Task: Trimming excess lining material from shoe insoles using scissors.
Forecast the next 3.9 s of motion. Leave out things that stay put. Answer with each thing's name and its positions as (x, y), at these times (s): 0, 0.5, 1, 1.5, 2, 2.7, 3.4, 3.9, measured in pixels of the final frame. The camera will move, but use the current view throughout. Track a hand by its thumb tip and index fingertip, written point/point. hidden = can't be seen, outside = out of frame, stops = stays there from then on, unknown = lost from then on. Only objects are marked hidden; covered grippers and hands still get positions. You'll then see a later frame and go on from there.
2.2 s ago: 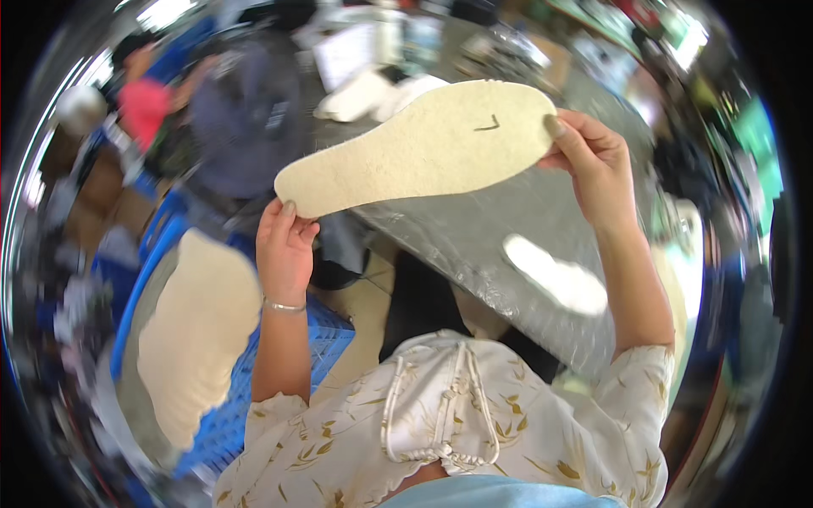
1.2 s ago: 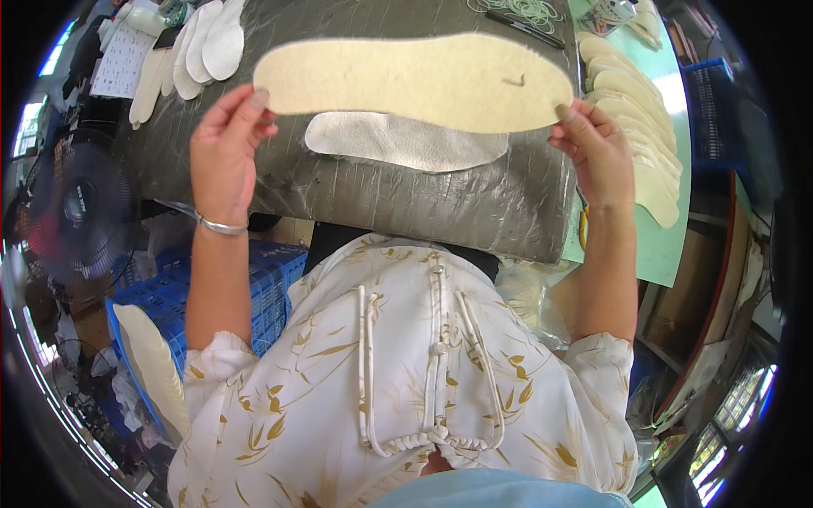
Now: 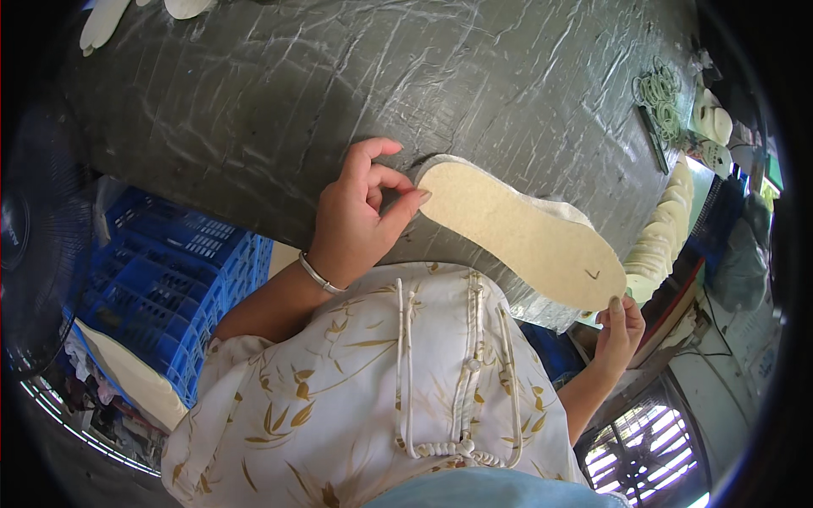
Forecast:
cream insole marked 7: (521, 236) (520, 232) (523, 234) (516, 230) (509, 228) (504, 229) (507, 220) (556, 221)
left hand: (415, 197)/(395, 150) (415, 190)/(400, 151) (414, 187)/(420, 155) (394, 189)/(401, 163) (390, 189)/(395, 162) (365, 185)/(368, 163) (369, 172)/(366, 149) (537, 256)/(575, 243)
right hand: (615, 302)/(611, 301) (613, 296)/(608, 295) (607, 300)/(606, 297) (594, 278)/(590, 274) (586, 267)/(581, 265) (577, 263)/(572, 260) (575, 252)/(568, 258) (596, 241)/(588, 226)

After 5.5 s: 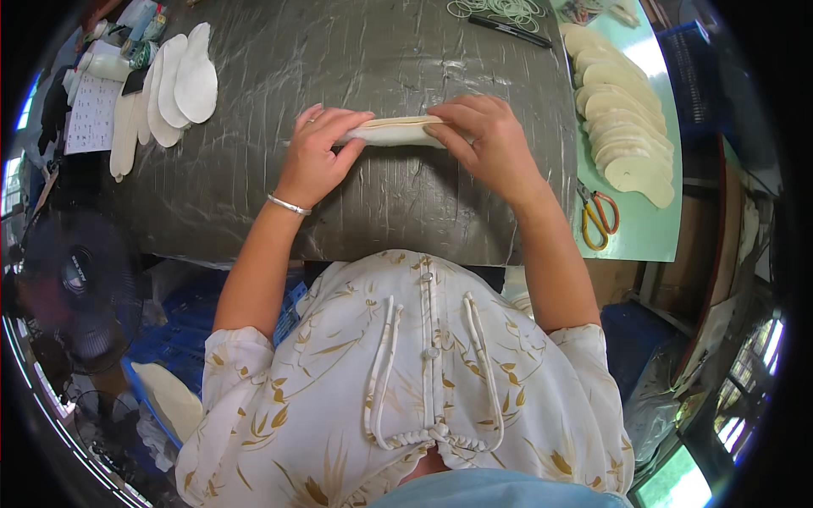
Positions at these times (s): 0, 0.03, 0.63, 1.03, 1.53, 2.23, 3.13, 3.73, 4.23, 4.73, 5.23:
cream insole marked 7: (396, 121) (393, 121) (344, 121) (328, 121) (280, 95) (411, 72) (372, 143) (340, 145) (305, 148) (389, 127) (530, 114)
white fleece insole lining: (396, 135) (396, 135) (379, 133) (372, 132) (346, 108) (426, 101) (384, 156) (368, 155) (365, 150) (396, 118) (494, 130)
left hand: (358, 142)/(363, 118) (362, 142)/(365, 117) (332, 141)/(330, 116) (329, 144)/(329, 115) (332, 134)/(320, 88) (367, 89)/(386, 73) (345, 148)/(347, 134) (349, 149)/(351, 138) (322, 152)/(321, 125) (338, 107)/(348, 85) (445, 125)/(467, 99)
right hand: (441, 130)/(443, 109) (439, 129)/(440, 112) (401, 120)/(405, 111) (373, 122)/(382, 114) (349, 94)/(341, 83) (504, 93)/(498, 55) (429, 152)/(430, 141) (385, 145)/(384, 137) (389, 146)/(385, 127) (437, 115)/(428, 114) (549, 135)/(550, 103)

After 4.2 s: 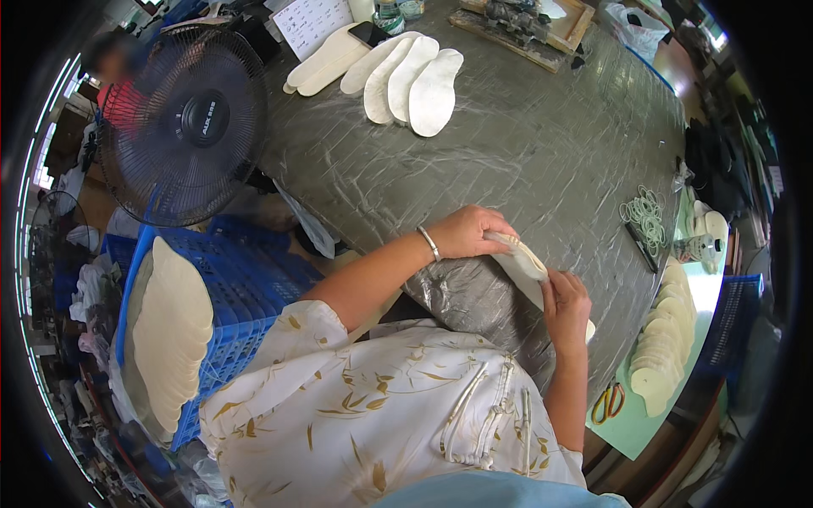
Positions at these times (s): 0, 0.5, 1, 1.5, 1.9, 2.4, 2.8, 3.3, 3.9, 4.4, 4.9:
cream insole marked 7: (528, 254) (591, 291) (650, 330) (648, 364) (648, 408) (650, 383) stops
white fleece insole lining: (522, 271) (568, 272) (615, 323) (665, 325) (652, 382) hidden hidden hidden hidden hidden hidden
white fleece insole lining: (433, 93) (433, 93) (433, 93) (433, 93) (433, 93) (433, 93) (427, 87) (478, 164) (515, 127) (603, 82) (554, 286)
white fleece insole lining: (406, 80) (406, 80) (406, 80) (406, 80) (406, 80) (406, 80) (406, 80) (446, 156) (454, 151) (462, 135) (457, 123)
off-white fleece insole lining: (382, 81) (382, 81) (382, 81) (382, 81) (382, 81) (382, 81) (382, 81) (418, 160) (426, 137) stops
left hand: (501, 249)/(514, 232) (559, 245)/(568, 235) (597, 302)/(618, 297) (632, 330)/(642, 301) (562, 307)/(571, 287) (519, 258)/(526, 234) (408, 120)/(402, 123) (475, 220)/(474, 226) (453, 210)/(450, 205) (453, 189)/(446, 185) (483, 218)/(484, 183)
right hand: (546, 283)/(552, 269) (588, 288)/(580, 281) (634, 339)/(646, 321) (622, 361)/(635, 352) (648, 416)/(652, 404) (651, 399)/(667, 377) (659, 381)/(672, 365) (506, 252)/(512, 236) (566, 116)/(569, 112) (630, 56)/(630, 51) (598, 365)/(605, 353)

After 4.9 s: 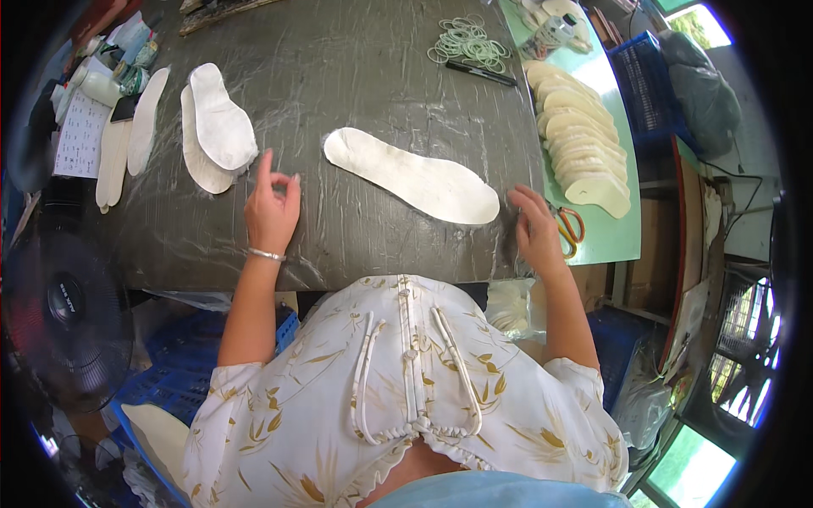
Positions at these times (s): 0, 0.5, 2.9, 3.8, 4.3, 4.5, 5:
white fleece insole lining: (413, 178) (397, 195) (391, 215) stops
cream insole marked 7: hidden hidden (109, 366) (423, 207) (405, 238) (400, 228) (401, 225)
left hand: (294, 179)/(271, 151) (300, 184)/(300, 188) unknown
right hand: (519, 213)/(516, 198) (495, 202)/(492, 212) outside/(84, 467) (544, 230)/(552, 210) (528, 234)/(529, 235) (527, 224)/(529, 225) (528, 220)/(528, 223)

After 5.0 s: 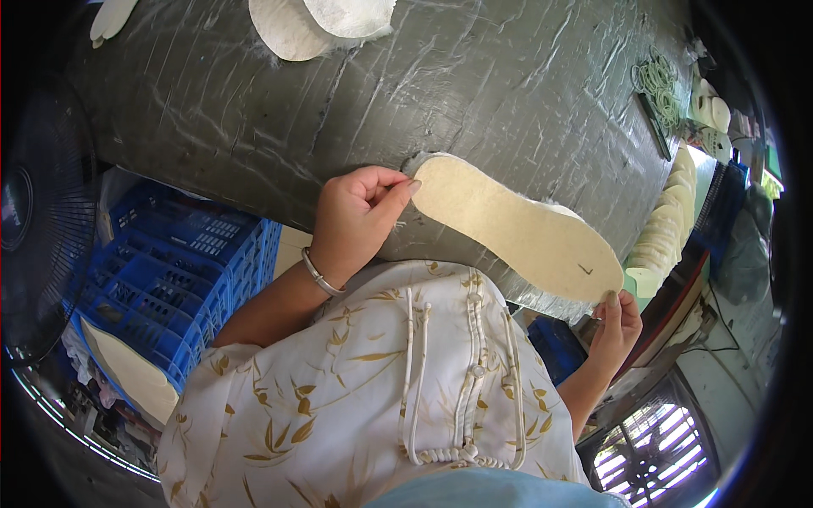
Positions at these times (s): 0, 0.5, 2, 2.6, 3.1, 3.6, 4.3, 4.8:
white fleece insole lining: (554, 208) (554, 208) (554, 208) (554, 208) (554, 208) (554, 208) (487, 198) (489, 165)
cream insole marked 7: (518, 230) (505, 227) (492, 224) (489, 220) (469, 198) (493, 229) (517, 214) (325, 83)
left hand: (411, 187)/(407, 186) (397, 178)/(393, 181) (345, 161)/(343, 168) (372, 164)/(346, 144) (368, 163)/(327, 136) (535, 288)/(560, 264) (508, 224)/(503, 211) (140, 84)/(150, 71)
right hand: (612, 296)/(608, 294) (605, 291)/(601, 288) (564, 268)/(559, 267) (567, 269)/(569, 258) (549, 254)/(544, 246) (568, 270)/(559, 262) (536, 249)/(525, 247) (571, 244)/(566, 241)

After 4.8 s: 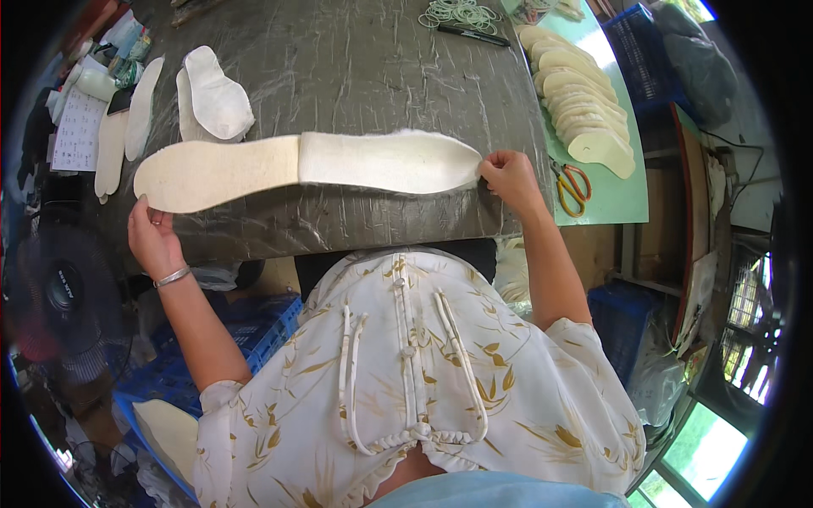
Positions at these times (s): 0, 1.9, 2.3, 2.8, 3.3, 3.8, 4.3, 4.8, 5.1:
white fleece insole lining: (379, 161) (397, 168) stops
cream insole marked 7: (241, 170) (422, 167) (418, 188) stops
left hand: (142, 200)/(146, 194) (290, 190)/(294, 175) (286, 198)/(287, 195) (286, 193)/(288, 193) stops
right hand: (484, 167)/(484, 171) (518, 172)/(514, 171) (508, 186)/(506, 190) (505, 184)/(503, 190) (503, 183)/(502, 189) stops

